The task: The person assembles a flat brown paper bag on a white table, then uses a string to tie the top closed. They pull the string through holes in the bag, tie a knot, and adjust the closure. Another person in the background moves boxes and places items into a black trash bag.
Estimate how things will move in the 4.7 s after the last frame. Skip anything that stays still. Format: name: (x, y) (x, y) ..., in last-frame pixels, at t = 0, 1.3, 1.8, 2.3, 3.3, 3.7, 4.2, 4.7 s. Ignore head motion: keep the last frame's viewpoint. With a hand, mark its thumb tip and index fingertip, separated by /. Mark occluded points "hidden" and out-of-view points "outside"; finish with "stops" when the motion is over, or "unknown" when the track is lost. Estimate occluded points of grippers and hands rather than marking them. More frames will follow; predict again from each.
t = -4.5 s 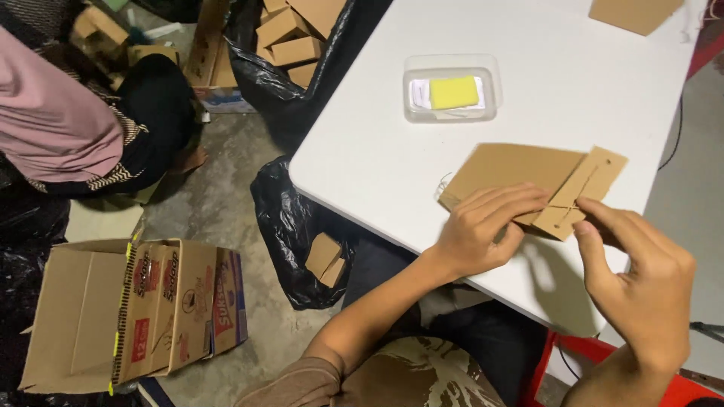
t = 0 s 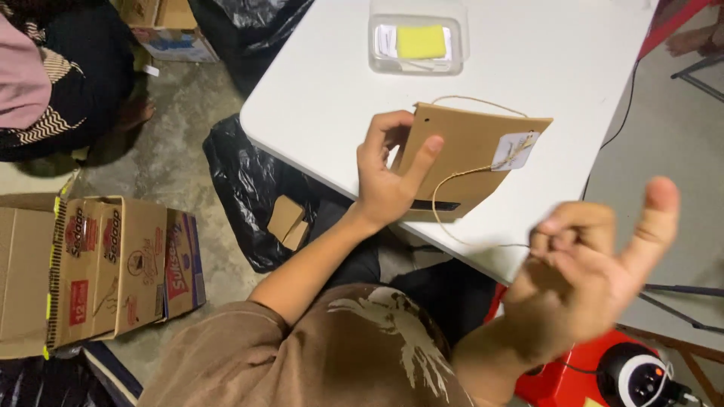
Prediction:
brown paper bag: (469, 158) (437, 148) (415, 159) (413, 146) (423, 145) (421, 146) (424, 167) (415, 177)
twine string: (443, 220) hidden (429, 182) (483, 162) (491, 167) (490, 169) (421, 197) (401, 202)
left hand: (435, 140)/(415, 121) (444, 134)/(423, 115) (420, 138)/(400, 126) (398, 143)/(398, 135) (411, 147)/(404, 136) (407, 153)/(402, 141) (404, 162)/(416, 148) (396, 166)/(410, 155)
right hand: (554, 249)/(667, 183) (341, 251)/(344, 255) (444, 175)/(435, 184) (420, 134)/(420, 138) (430, 140)/(431, 152) (424, 139)/(425, 149) (436, 147)/(452, 138) (427, 147)/(445, 140)

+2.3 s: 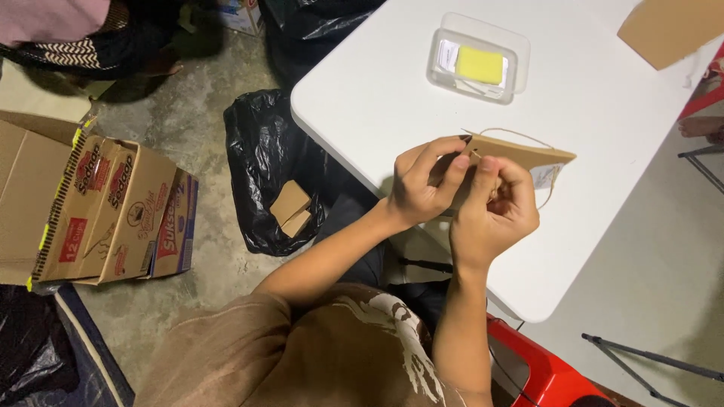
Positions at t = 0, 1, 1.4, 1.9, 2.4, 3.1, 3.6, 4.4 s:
brown paper bag: (509, 164) (518, 166) (520, 168) (520, 186) (516, 189) (504, 188) (512, 189) (563, 196)
twine string: (547, 194) (552, 201) (551, 203) (475, 215) (458, 215) (471, 159) (452, 157) (418, 167)
left hand: (464, 158)/(463, 151) (476, 165)/(471, 153) (470, 170)/(468, 157) (469, 178)/(485, 167) (462, 179)/(479, 173) (437, 159)/(440, 165) (392, 146)/(396, 160) (409, 156)/(412, 170)
right hand: (490, 155)/(487, 159) (496, 162)/(492, 175) (490, 161)/(488, 170) (500, 170)/(517, 166) (493, 169)/(512, 166) (528, 161)/(532, 163) (544, 158)/(558, 165) (421, 170)/(421, 156)

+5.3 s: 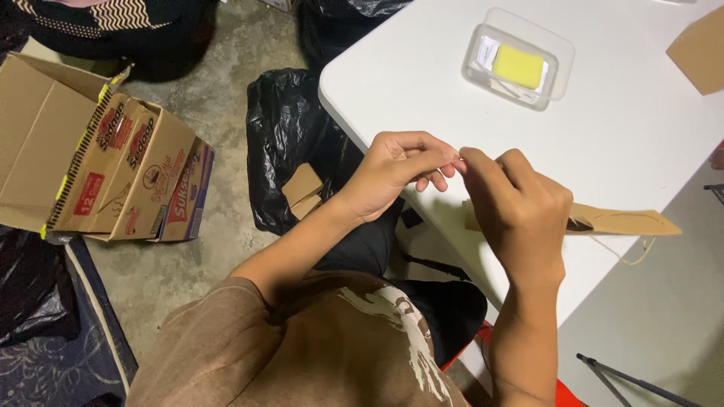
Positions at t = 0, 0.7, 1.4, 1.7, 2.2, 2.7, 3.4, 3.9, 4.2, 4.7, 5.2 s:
twine string: (458, 161) (473, 153) (470, 157) (469, 163) (456, 173) (477, 151) (504, 194) (496, 209) (499, 227) (498, 223) (507, 198)
left hand: (449, 155)/(459, 153) (453, 150)/(466, 148) (459, 159)/(468, 146) (457, 164)/(467, 156) (448, 175)/(452, 170) (460, 135)/(464, 145) (500, 191)/(496, 195) (496, 217)/(504, 190) (488, 228)/(518, 189) (494, 219)/(505, 210) (499, 194)/(491, 198)
right hand: (473, 157)/(469, 157) (482, 150)/(486, 156) (478, 154)/(478, 152) (475, 162)/(477, 164) (481, 161)/(479, 175) (501, 160)/(490, 163) (509, 200)/(520, 189) (525, 215)/(516, 212) (508, 232)/(520, 224) (504, 220)/(508, 225) (531, 203)/(535, 197)

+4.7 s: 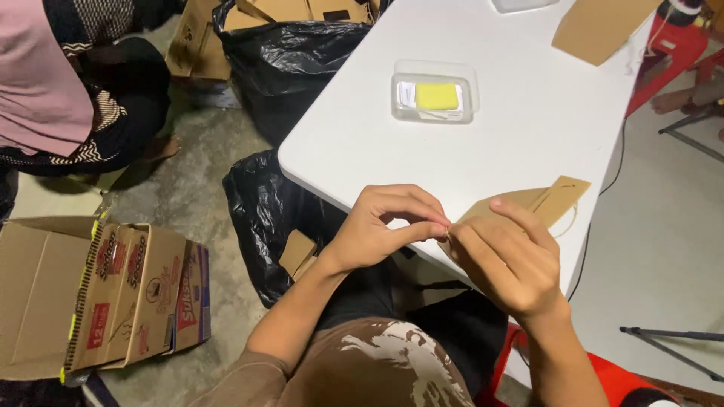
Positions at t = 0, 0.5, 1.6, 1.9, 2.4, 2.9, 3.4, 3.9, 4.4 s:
brown paper bag: (526, 207) (526, 207) (526, 207) (526, 207) (484, 216) (480, 213) (444, 218) (405, 141) hidden
twine string: (448, 233) (448, 210) (446, 204) (457, 205) (414, 209) (486, 184) (483, 193) (469, 145) hidden
left hand: (444, 231)/(449, 220) (439, 209)/(436, 214) (450, 215)/(456, 195) (449, 207)/(447, 203) (442, 226)/(416, 148) (473, 208)/(469, 163) (447, 207)/(448, 188) (390, 110)/(391, 107) (352, 13)/outside
right hand: (449, 230)/(455, 232) (467, 208)/(466, 203) (464, 217)/(470, 197) (474, 201)/(477, 202) (528, 228)/(513, 204) (542, 194)/(516, 179) (560, 206)/(554, 228) (670, 241)/(632, 150) (547, 263)/(545, 243)

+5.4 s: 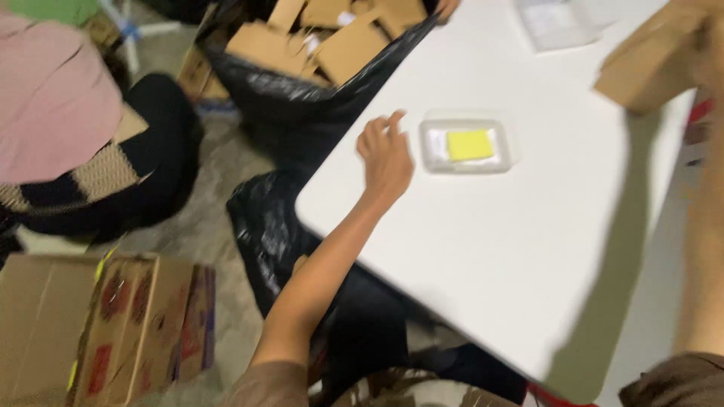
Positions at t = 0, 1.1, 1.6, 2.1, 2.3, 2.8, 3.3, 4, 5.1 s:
brown paper bag: (656, 59) (555, 301) (552, 309) (534, 303) (534, 319) (509, 299) (513, 302) (525, 302) (508, 296)
twine string: hidden (533, 236) (520, 250) (526, 276) (483, 337) (559, 283) (524, 329) (544, 325) (594, 349)
left hand: (395, 140)/(396, 116) (501, 236)/(495, 206) (491, 243)/(492, 204) (478, 246)/(455, 188) (485, 332)/(489, 271) (448, 270)/(447, 242) (447, 258)/(442, 224) (465, 255)/(448, 231) (447, 241)/(435, 227)
right hand: outside (552, 316)/(595, 282) (553, 276)/(569, 271) (525, 297)/(531, 301) (495, 314)/(497, 317) (515, 340)/(572, 310) (507, 400)/(519, 394) (586, 398)/(597, 406) outside

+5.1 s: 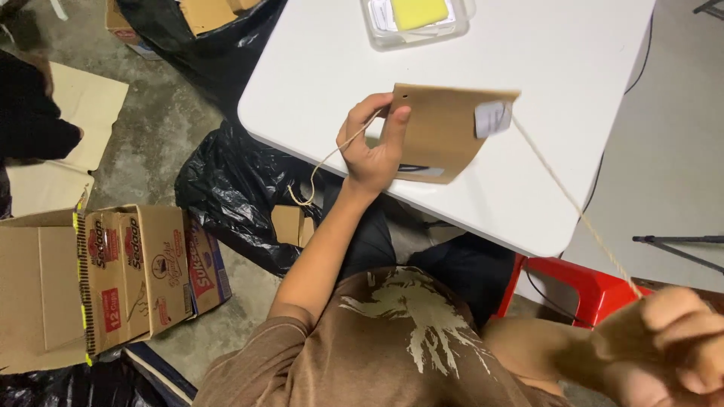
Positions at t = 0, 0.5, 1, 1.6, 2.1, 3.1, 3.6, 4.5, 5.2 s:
brown paper bag: (447, 132) (456, 117) (468, 132) (472, 136) (472, 138) (465, 156) (472, 146) (489, 139) (516, 152)
twine string: (571, 198) (476, 127) (431, 132) (380, 164) (374, 169) (373, 183) (396, 138) (407, 132) (376, 158)
left hand: (404, 113)/(388, 98) (412, 115)/(400, 106) (420, 130)/(412, 117) (424, 136)/(421, 125) (426, 139)/(423, 122) (425, 142)/(432, 134) (407, 135)/(406, 133) (299, 108)/(310, 114) (316, 138)/(327, 125)
right hand: outside/(687, 374) (421, 147)/(418, 143) (430, 137)/(427, 143) (440, 123)/(440, 128) (435, 122)/(442, 130) (438, 141)/(466, 137) (459, 124)/(487, 121) (492, 113)/(517, 107) (379, 159)/(372, 143)

